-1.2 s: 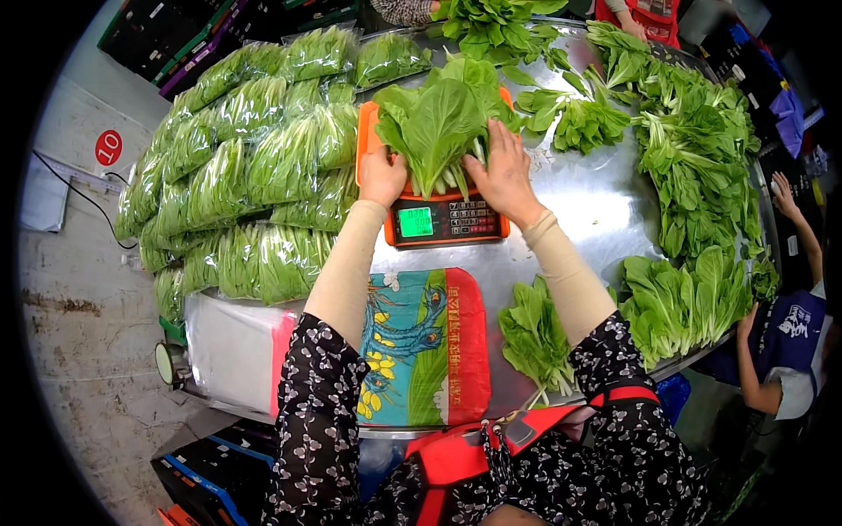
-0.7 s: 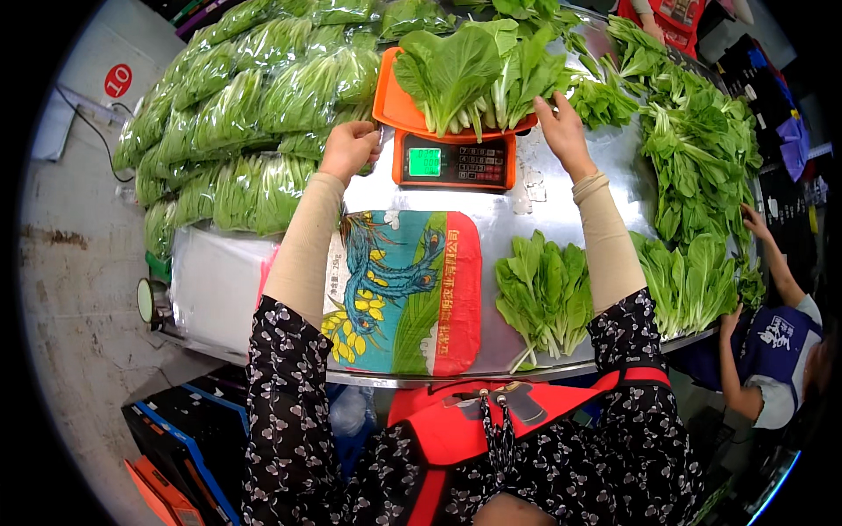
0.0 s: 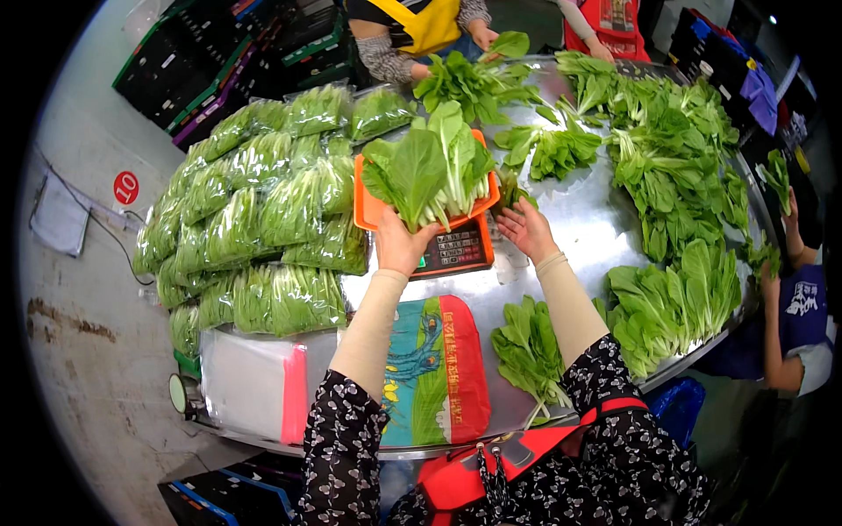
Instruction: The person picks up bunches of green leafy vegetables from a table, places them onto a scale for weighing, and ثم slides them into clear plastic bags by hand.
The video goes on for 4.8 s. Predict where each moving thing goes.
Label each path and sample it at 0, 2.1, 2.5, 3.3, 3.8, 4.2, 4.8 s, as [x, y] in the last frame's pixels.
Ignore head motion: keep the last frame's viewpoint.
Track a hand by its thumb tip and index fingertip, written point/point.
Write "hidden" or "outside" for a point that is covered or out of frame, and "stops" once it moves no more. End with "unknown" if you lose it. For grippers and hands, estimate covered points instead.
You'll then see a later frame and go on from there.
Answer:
small leafy green sprig: [510, 188] [533, 242] stops
broad-leaf green stalk: hidden [490, 273] [521, 221] [439, 153] stops
small green leaf shoot: hidden hidden [476, 291] [482, 296] [572, 237] hidden hidden
left hand: [432, 225]/[400, 207] [500, 331]/[487, 325] [486, 323]/[477, 319] [494, 326]/[482, 321] [439, 254]/[427, 233] [403, 197]/[379, 189] [379, 213]/[373, 219]
right hand: [520, 196]/[513, 203] [509, 315]/[503, 313] [524, 271]/[520, 261] [498, 320]/[489, 306] [573, 251]/[579, 238] [437, 234]/[445, 221] [572, 239]/[580, 230]

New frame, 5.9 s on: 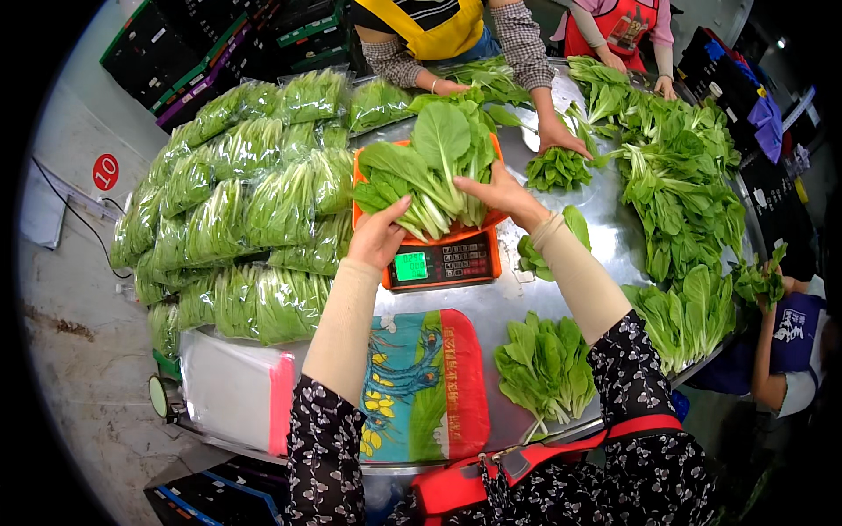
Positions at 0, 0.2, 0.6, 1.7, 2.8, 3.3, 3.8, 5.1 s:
bunch of leafy greens: [426, 168] [435, 158] [454, 148] [399, 401] [395, 404] [397, 391] [397, 392] [404, 378]
left hand: [403, 199]/[403, 186] [436, 174]/[436, 167] [451, 155]/[454, 155] [390, 429]/[392, 402] [401, 439]/[370, 394] [417, 424]/[359, 393] [412, 422]/[374, 386] [408, 418]/[375, 382]
right hand: [457, 179]/[474, 155] [453, 174]/[458, 150] [467, 163]/[462, 154] [418, 436]/[422, 401] [422, 417]/[419, 398] [478, 414]/[461, 399] [433, 432]/[417, 432] [377, 372]/[377, 366]

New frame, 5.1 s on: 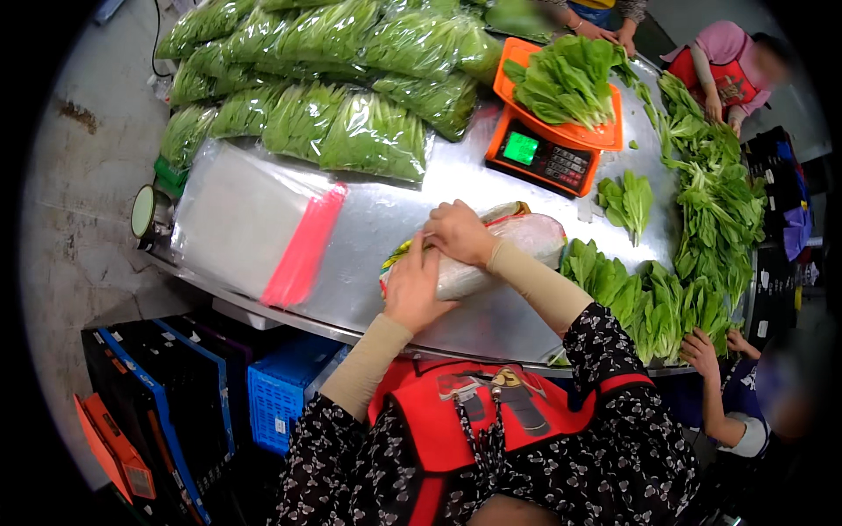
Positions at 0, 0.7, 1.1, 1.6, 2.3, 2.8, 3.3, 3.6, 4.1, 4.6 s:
bunch of leafy greens: [467, 252] [471, 271] [445, 246] [441, 241] [438, 259] [401, 287] [433, 315] [450, 308] [453, 308] [468, 260]
colorful printed woven sheet: [476, 250] [481, 271] [453, 248] [452, 243] [446, 267] [413, 295] [442, 320] [461, 313] [469, 312] [469, 264]
clear plastic bag: hidden hidden [234, 224] [241, 225] [246, 223] [241, 239] [307, 283] [338, 286] [383, 303] [499, 279]
left hand: [450, 299]/[437, 246] [436, 292]/[434, 260] [330, 267]/[321, 245] [293, 251]/[285, 243] [274, 238]/[269, 233] [288, 223]/[288, 220] [343, 271]/[341, 269] [367, 266]/[364, 262] [415, 277]/[413, 270] [532, 322]/[537, 315]
right hand: [434, 240]/[436, 234] [456, 295]/[426, 246] [453, 274]/[435, 223] [466, 270]/[442, 217] [433, 272]/[435, 218] [421, 323]/[414, 238] [445, 332]/[434, 280] [453, 328]/[439, 285] [454, 328]/[440, 288] [464, 289]/[484, 228]

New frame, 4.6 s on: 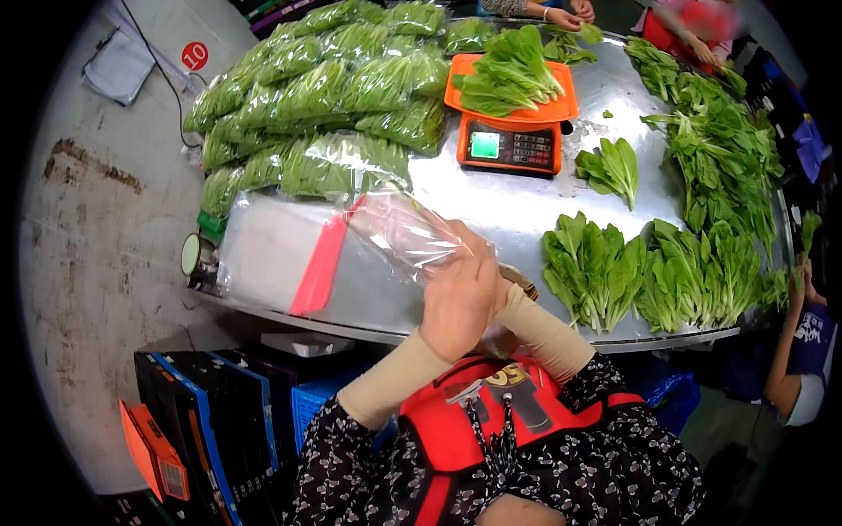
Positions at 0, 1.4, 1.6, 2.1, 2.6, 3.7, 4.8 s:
bunch of leafy greens: [421, 243] [431, 253] [434, 272] [339, 268] [401, 214] [432, 279] [426, 308]
colorful printed woven sheet: [432, 250] [453, 237] [460, 256] [409, 234] [611, 52] [444, 249] [444, 249]
clear plastic bag: [414, 237] [400, 258] [389, 280] [231, 297] [391, 203] [433, 301] [417, 363]
left hand: [487, 285]/[486, 276] [394, 203]/[398, 212] [401, 218]/[406, 229] [321, 342]/[332, 334] [322, 122]/[330, 137] [426, 377]/[404, 363] [375, 394]/[373, 396]
right hand: [423, 268]/[429, 214] [446, 189]/[448, 173] [437, 234]/[445, 214] [422, 279]/[397, 263] [789, 187]/[817, 163] [498, 326]/[508, 287] [506, 391]/[505, 385]

